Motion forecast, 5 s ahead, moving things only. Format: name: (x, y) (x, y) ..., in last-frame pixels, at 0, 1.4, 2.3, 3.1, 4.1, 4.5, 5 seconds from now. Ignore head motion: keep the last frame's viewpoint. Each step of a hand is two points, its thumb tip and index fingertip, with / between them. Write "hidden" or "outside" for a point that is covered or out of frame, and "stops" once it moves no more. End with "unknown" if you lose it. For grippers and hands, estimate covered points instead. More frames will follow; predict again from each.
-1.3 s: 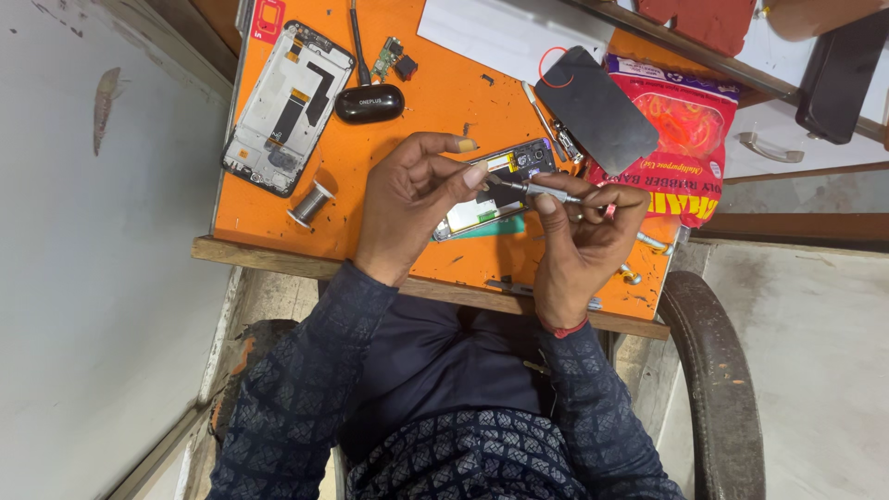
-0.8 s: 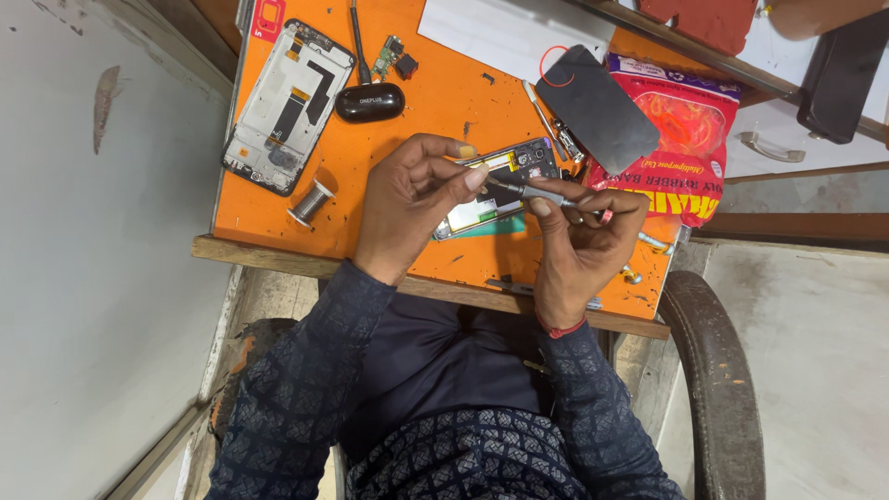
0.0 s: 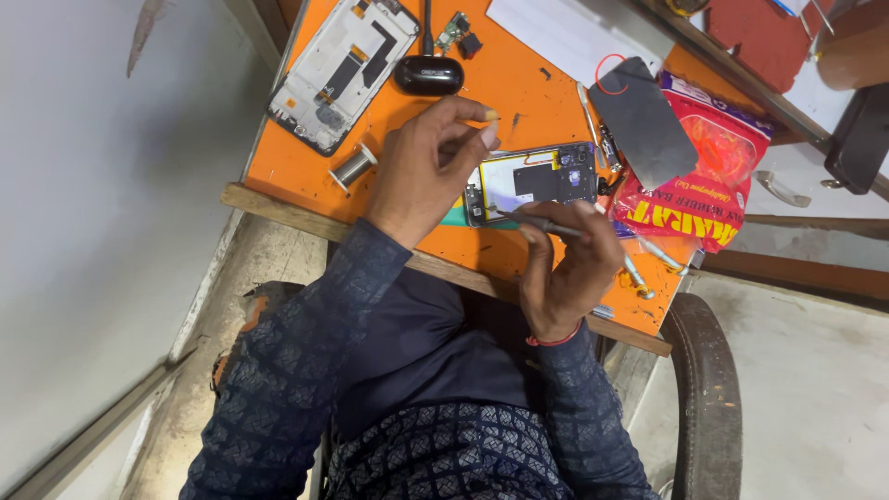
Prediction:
silver precision screwdriver with red cap: (550, 226) (518, 205) hidden (567, 168) (583, 174) (592, 181) (595, 178)
left hand: (494, 133)/(486, 116) (489, 139)/(482, 123) (483, 141)/(479, 121) (496, 152)/(493, 128) (511, 190)/(516, 149) (516, 188)/(511, 149) (505, 152)/(503, 123)
right hand: (531, 220)/(584, 205) (502, 204)/(512, 164) (499, 202)/(498, 175) (548, 161)/(607, 134) (571, 171)/(625, 157) (583, 180)/(640, 170) (590, 175)/(641, 174)

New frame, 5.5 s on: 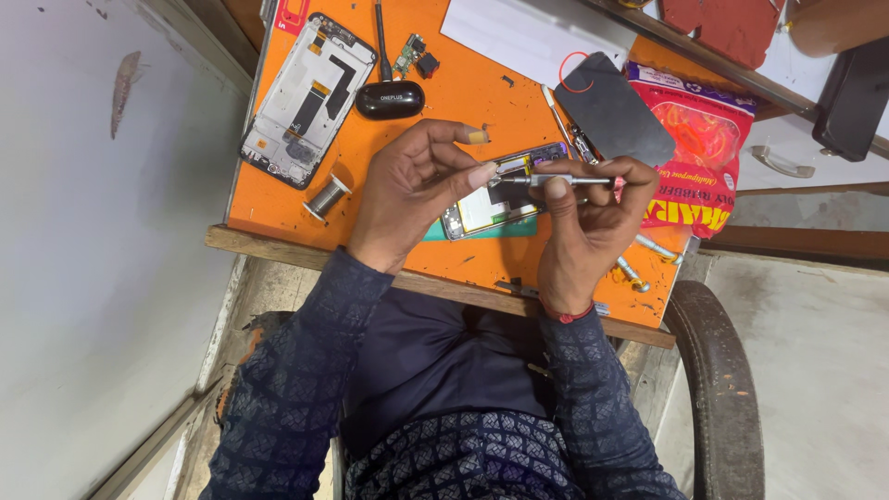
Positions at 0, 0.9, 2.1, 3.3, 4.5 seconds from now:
silver precision screwdriver with red cap: (563, 181) (561, 180) (522, 239) hidden hidden
left hand: (487, 176)/(479, 138) (483, 174)/(472, 144) (400, 110)/(438, 113) (409, 126)/(454, 127) (418, 122)/(456, 129)
right hand: (556, 176)/(600, 174) (558, 177)/(602, 182) (515, 234)/(548, 217) (480, 245)/(472, 224) (479, 234)/(490, 198)

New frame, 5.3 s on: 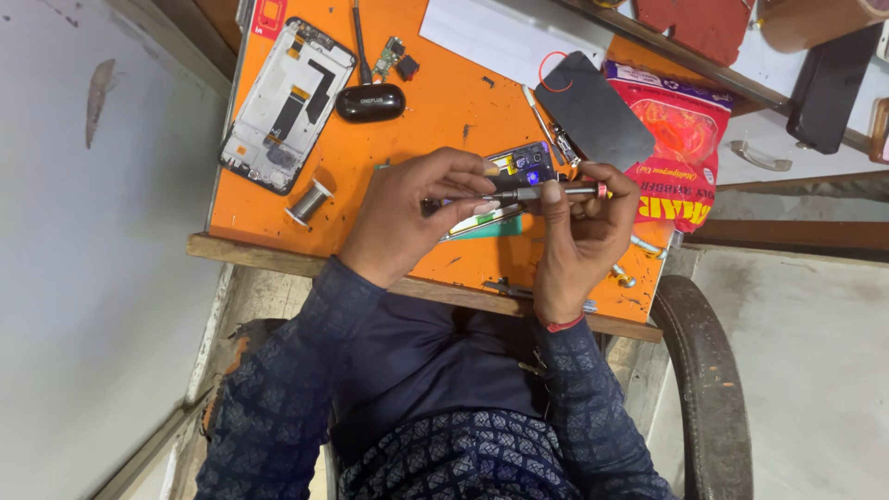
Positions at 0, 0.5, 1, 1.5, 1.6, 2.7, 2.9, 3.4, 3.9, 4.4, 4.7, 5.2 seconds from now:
silver precision screwdriver with red cap: (550, 192) (535, 220) (551, 198) (553, 195) (551, 195) (609, 169) (597, 163) (582, 161) (571, 145) (571, 146) (575, 150) (543, 245)
left hand: (478, 207)/(483, 173) (466, 215)/(480, 190) (477, 191)/(462, 144) (469, 162)/(428, 111) (471, 163)/(428, 111) (430, 141)/(396, 95) (427, 147)/(401, 100) (425, 153)/(409, 106) (434, 160)/(421, 115) (435, 159)/(423, 120) (437, 161)/(426, 121) (477, 200)/(454, 125)
right hand: (552, 184)/(589, 170) (511, 213)/(546, 211) (545, 195)/(580, 186) (559, 201)/(591, 198) (557, 202)/(590, 200) (606, 173)/(654, 150) (594, 168)/(627, 135) (581, 166)/(605, 132) (574, 142)/(583, 105) (578, 138)/(585, 107) (575, 137)/(582, 108) (544, 252)/(553, 230)

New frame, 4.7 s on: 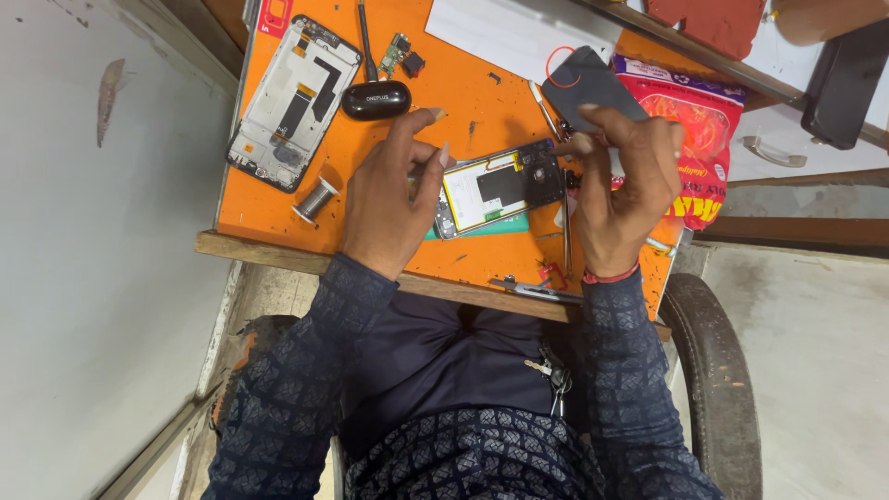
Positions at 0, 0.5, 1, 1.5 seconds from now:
silver precision screwdriver with red cap: (583, 144) (551, 241) (521, 258) (513, 251)
left hand: (444, 157)/(432, 116) (484, 197)/(461, 121) (502, 237)/(517, 137) (472, 231)/(496, 123)
right hand: (584, 131)/(591, 102) (552, 248)/(562, 226) (558, 244)/(561, 237) (520, 258)/(528, 226)

